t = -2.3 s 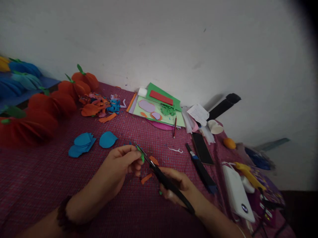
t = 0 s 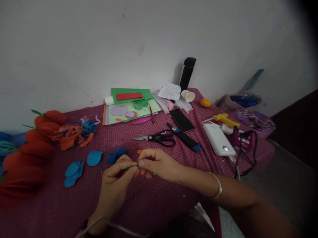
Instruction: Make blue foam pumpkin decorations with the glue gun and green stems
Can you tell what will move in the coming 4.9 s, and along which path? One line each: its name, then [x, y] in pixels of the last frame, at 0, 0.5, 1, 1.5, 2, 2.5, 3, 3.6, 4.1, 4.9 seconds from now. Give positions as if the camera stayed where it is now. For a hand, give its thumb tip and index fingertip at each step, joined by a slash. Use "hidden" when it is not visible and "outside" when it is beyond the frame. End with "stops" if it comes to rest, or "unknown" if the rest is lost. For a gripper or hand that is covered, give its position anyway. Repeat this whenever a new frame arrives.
green foam leaf stem: [132, 166] [132, 166] [135, 165] [141, 166] [142, 160] [152, 143] [151, 145] [157, 138] [152, 145] [148, 147]
blue foam pumpkin: [117, 156] [117, 156] [117, 156] [117, 156] [117, 156] [117, 156] [117, 156] [117, 156] [120, 157] [139, 154]
left hand: [137, 168]/[139, 167] [136, 166]/[138, 164] [136, 167]/[138, 161] [138, 164]/[141, 172] [136, 163]/[134, 174] [143, 167]/[144, 169] [123, 165]/[133, 170] [102, 162]/[102, 160] [115, 166]/[115, 168] [133, 162]/[136, 160]
right hand: [136, 162]/[141, 167] [139, 163]/[139, 166] [139, 161]/[143, 164] [139, 163]/[145, 164] [145, 146]/[147, 156] [148, 142]/[152, 145] [149, 146]/[152, 148] [155, 135]/[159, 138] [150, 147]/[152, 147] [146, 149]/[147, 150]

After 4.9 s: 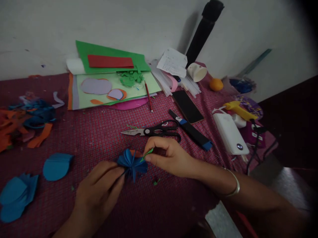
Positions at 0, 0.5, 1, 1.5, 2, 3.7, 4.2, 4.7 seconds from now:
green foam leaf stem: [148, 154] [152, 154] [150, 161] [152, 156] [147, 164] [146, 147] [148, 145] [148, 145]
blue foam pumpkin: [132, 164] [133, 164] [129, 165] [131, 166] [131, 166] hidden hidden [125, 167]
yellow glue gun: [238, 109] [238, 109] [238, 109] [238, 109] [238, 109] [238, 109] [234, 105] [240, 97]
right hand: [144, 158]/[146, 160] [146, 160]/[147, 161] [146, 170]/[145, 170] [147, 164]/[147, 166] [144, 170]/[143, 174] [148, 142]/[144, 133] [243, 104]/[240, 100] [242, 100]/[255, 88]

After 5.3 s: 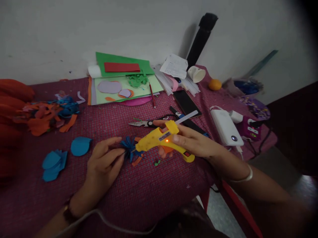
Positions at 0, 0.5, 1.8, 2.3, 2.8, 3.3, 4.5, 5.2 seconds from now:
green foam leaf stem: [151, 134] [151, 134] [151, 134] [151, 134] [151, 134] [151, 134] [137, 149] [143, 149]
yellow glue gun: [163, 138] [165, 134] [162, 137] [162, 137] [170, 118] [171, 125] stops
right hand: [172, 138]/[155, 124] [172, 133]/[156, 122] [170, 139]/[156, 139] [170, 140]/[155, 138] [172, 129]/[166, 110] [175, 133]/[168, 115] [141, 147]/[141, 151] [144, 148]/[146, 152]

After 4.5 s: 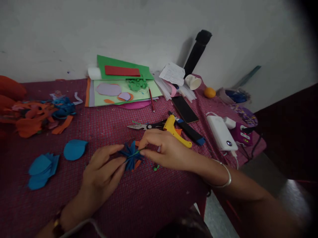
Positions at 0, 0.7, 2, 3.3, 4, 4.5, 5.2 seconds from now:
green foam leaf stem: [138, 153] [143, 153] [141, 151] [142, 150] [142, 147] [142, 149] [143, 139]
blue foam pumpkin: [131, 156] [132, 156] [132, 155] [133, 154] [132, 153] [129, 152] [131, 148]
left hand: [121, 161]/[126, 161] [122, 160]/[127, 161] [124, 159]/[129, 160] [125, 157]/[128, 160] [123, 156]/[128, 154] [132, 165]/[137, 159] [125, 160]/[131, 157]
right hand: [141, 151]/[142, 155] [145, 152]/[146, 156] [140, 152]/[139, 156] [139, 151]/[139, 154] [141, 149]/[140, 152] [140, 151]/[138, 154] [142, 141]/[142, 144]

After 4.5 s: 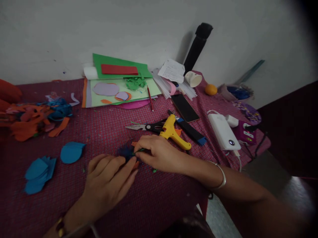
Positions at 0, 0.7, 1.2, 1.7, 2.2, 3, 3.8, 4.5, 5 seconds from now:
green foam leaf stem: [140, 151] [141, 141] [140, 148] [139, 148] [139, 145] [138, 144] [136, 148] [138, 146] [137, 144]
blue foam pumpkin: [127, 154] [129, 150] [129, 153] [129, 152] [130, 154] [131, 153] [130, 153] [132, 151] [132, 150]
red pencil: [150, 98] [150, 98] [150, 98] [150, 98] [150, 98] [150, 98] [150, 98] [152, 78] [162, 138]
left hand: [130, 167]/[135, 162] [122, 162]/[129, 160] [121, 161]/[127, 161] [124, 161]/[129, 161] [125, 162]/[129, 162] [127, 161]/[129, 162] [125, 162]/[133, 156] stops
right hand: [138, 153]/[136, 157] [139, 143]/[139, 146] [139, 151]/[138, 154] [139, 151]/[137, 153] [138, 150]/[138, 152] [136, 149]/[137, 151] [139, 141]/[137, 143] [153, 89]/[148, 85] [163, 133]/[159, 142]

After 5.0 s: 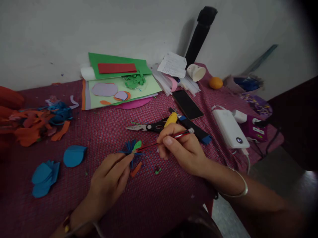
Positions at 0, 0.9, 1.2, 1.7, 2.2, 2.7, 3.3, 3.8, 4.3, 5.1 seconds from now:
green foam leaf stem: [137, 145] [134, 144] [132, 142] [126, 142] [143, 145] [144, 142] [141, 145] [139, 154] [138, 153] [135, 157]
blue foam pumpkin: [132, 152] [134, 153] [133, 155] [134, 155] [134, 159] [125, 153] [127, 156] [130, 166] [130, 168] [129, 165]
red pencil: [161, 142] [163, 141] [167, 140] [155, 131] [137, 135] [137, 134] [139, 138] [133, 146] [134, 145] [129, 146]
left hand: [125, 164]/[133, 157] [126, 164]/[132, 156] [125, 164]/[133, 153] [127, 164]/[133, 150] [127, 169]/[137, 158] [109, 157]/[110, 145] [118, 161]/[120, 164] [118, 170]/[128, 158] [115, 171]/[125, 163] [113, 178]/[125, 171]
right hand: [161, 137]/[159, 146] [165, 136]/[162, 143] [168, 134]/[165, 142] [155, 140]/[152, 140] [137, 148]/[140, 151] [139, 143]/[145, 145] [139, 147]/[140, 148] [139, 155]/[138, 158] [139, 155]/[136, 159] [135, 160]/[133, 163]

